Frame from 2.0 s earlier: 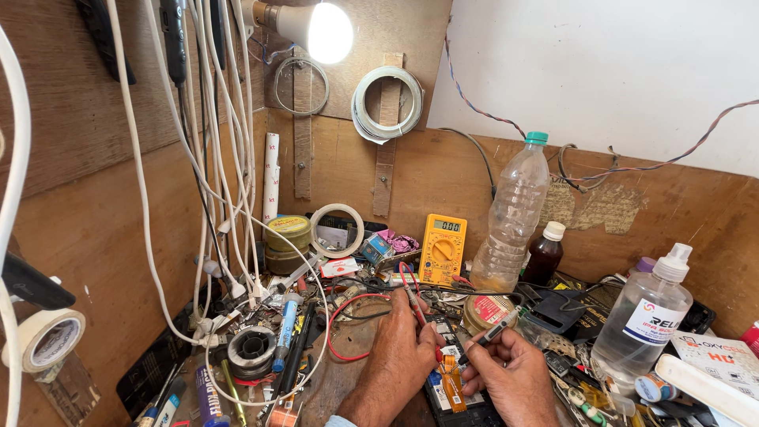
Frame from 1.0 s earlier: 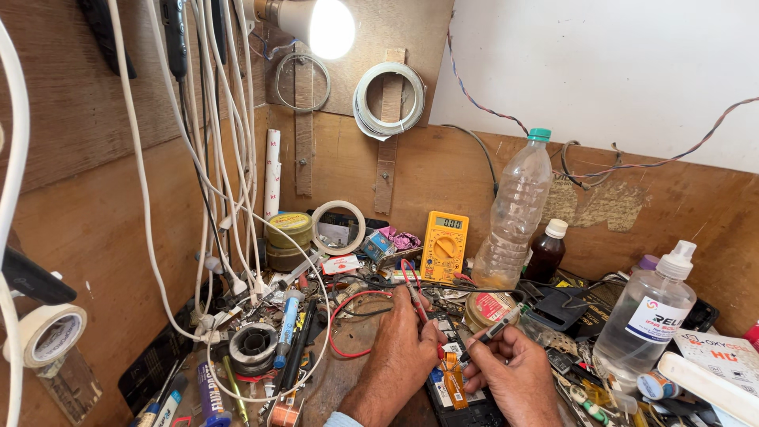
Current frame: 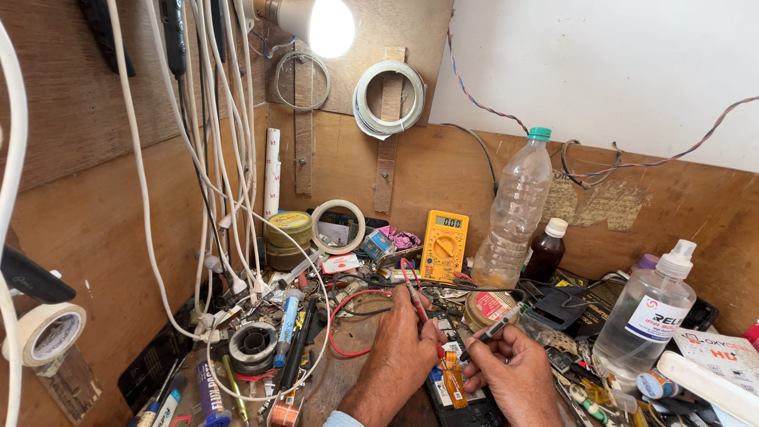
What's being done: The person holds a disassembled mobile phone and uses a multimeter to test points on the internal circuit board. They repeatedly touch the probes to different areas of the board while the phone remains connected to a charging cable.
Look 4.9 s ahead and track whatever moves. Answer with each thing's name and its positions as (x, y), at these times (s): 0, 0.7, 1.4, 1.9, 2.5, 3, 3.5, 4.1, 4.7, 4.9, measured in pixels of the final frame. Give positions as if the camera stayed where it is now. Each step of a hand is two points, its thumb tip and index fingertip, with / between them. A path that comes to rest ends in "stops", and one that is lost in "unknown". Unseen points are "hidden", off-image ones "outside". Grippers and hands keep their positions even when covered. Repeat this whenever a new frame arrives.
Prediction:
red multimeter probe: (422, 313) (421, 313) (419, 312) (404, 303) (414, 316) (426, 318) (434, 326) (436, 333) stops
left hand: (429, 323)/(423, 308) (429, 323)/(422, 308) (428, 318)/(422, 303) (414, 311)/(413, 302) (434, 329)/(427, 317) (444, 339)/(436, 335) (441, 349)/(442, 340) (439, 361)/(444, 357) stops
right hand: (470, 338)/(471, 339) (470, 338)/(470, 339) (470, 338)/(472, 338) (481, 332)/(479, 329) (476, 332)/(473, 329) (461, 328)/(461, 341) (467, 328)/(472, 338) (453, 355)/(475, 349) (453, 346)/(472, 350) (446, 351)/(469, 356)

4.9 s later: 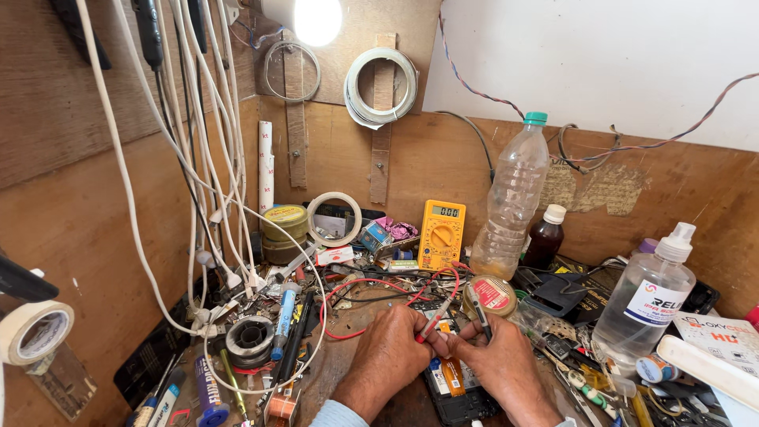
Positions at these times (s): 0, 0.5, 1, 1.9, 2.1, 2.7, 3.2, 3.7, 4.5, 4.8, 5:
red multimeter probe: (432, 323) (410, 300) (409, 304) (412, 303) (414, 305) (411, 302) (413, 303) (413, 307) (418, 311) (410, 302) (415, 307)
black multimeter probe: (484, 321) (482, 318) (482, 319) (489, 345) (492, 318) (486, 322) (487, 325) (490, 323) (487, 317) stops
left hand: (434, 349)/(438, 348) (426, 315)/(426, 305) (428, 321)/(422, 305) (431, 325)/(424, 310) (431, 323)/(423, 311) (431, 324)/(423, 311) (432, 325)/(423, 314) (431, 325)/(422, 312) (433, 329)/(426, 321) (428, 322)/(419, 312) (433, 328)/(423, 318)
right hand: (443, 340)/(466, 344) (439, 345)/(471, 334) (443, 347)/(471, 335) (488, 304)/(470, 335) (476, 316)/(469, 330) (467, 330)/(467, 329) (466, 336)/(469, 333) (466, 336)/(469, 332) (469, 319)/(467, 314) (460, 328)/(457, 325) (458, 329)/(457, 325)

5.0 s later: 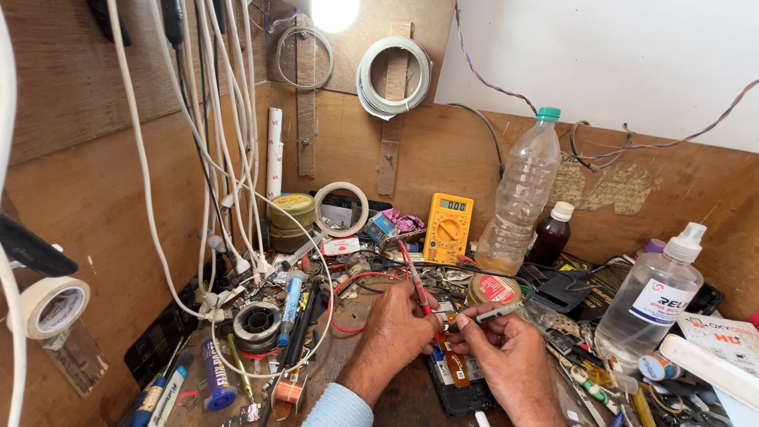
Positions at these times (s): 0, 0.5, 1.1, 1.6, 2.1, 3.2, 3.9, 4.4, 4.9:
black multimeter probe: (489, 314) (520, 294) (492, 315) (486, 320) (487, 320) (486, 325) (484, 325) (485, 328) (510, 306)
right hand: (464, 321)/(462, 318) (501, 301)/(486, 304) (448, 326)/(478, 328) (449, 328)/(464, 336) (446, 339)/(464, 339) (457, 344)/(461, 347) (459, 346)/(462, 346) (459, 346)/(464, 345) (506, 300)/(485, 321)

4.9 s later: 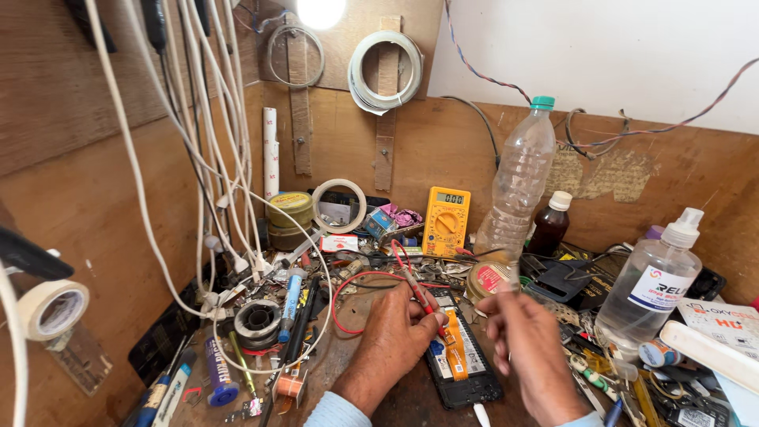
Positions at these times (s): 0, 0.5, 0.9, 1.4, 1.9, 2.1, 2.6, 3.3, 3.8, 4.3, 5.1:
black multimeter probe: (505, 297) (501, 316) (512, 321) (510, 330) stops
right hand: (501, 291)/(482, 312) (492, 305)/(480, 318) (489, 327)/(487, 323) (482, 335)/(487, 333) (477, 338)/(482, 335) (477, 339)/(482, 336) (474, 333)/(481, 336) stops

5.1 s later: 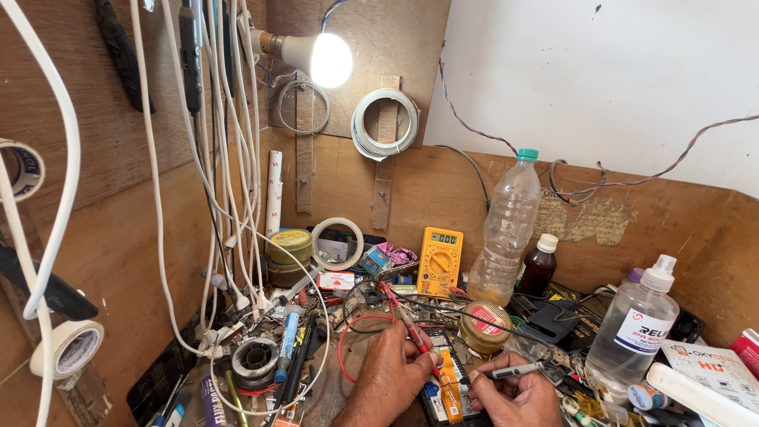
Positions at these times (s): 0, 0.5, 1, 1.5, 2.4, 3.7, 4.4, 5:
black multimeter probe: (503, 372) (502, 373) (506, 371) (502, 349) (488, 348) stops
right hand: (474, 372)/(478, 373) (472, 372)/(478, 373) (477, 370)/(483, 372) (478, 353)/(476, 354) (463, 355)/(467, 358) (465, 358)/(466, 358) (468, 358)/(474, 360) (467, 355)/(474, 359)

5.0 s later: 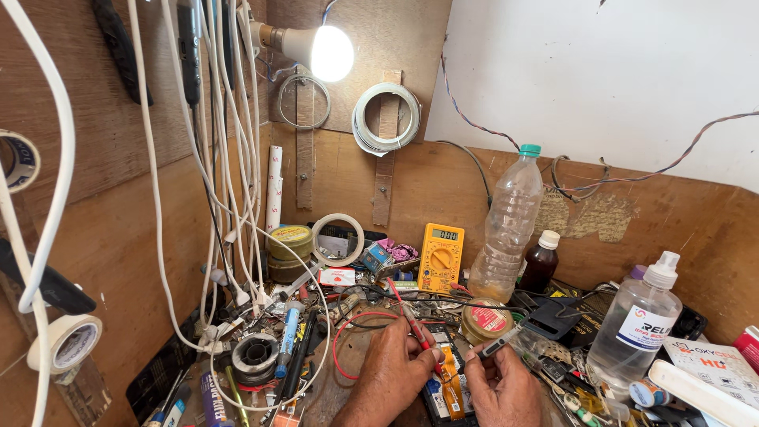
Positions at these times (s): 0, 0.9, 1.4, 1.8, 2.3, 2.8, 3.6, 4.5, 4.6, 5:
black multimeter probe: (492, 346) (492, 348) (490, 348) (491, 349) (494, 348) (500, 362) stops

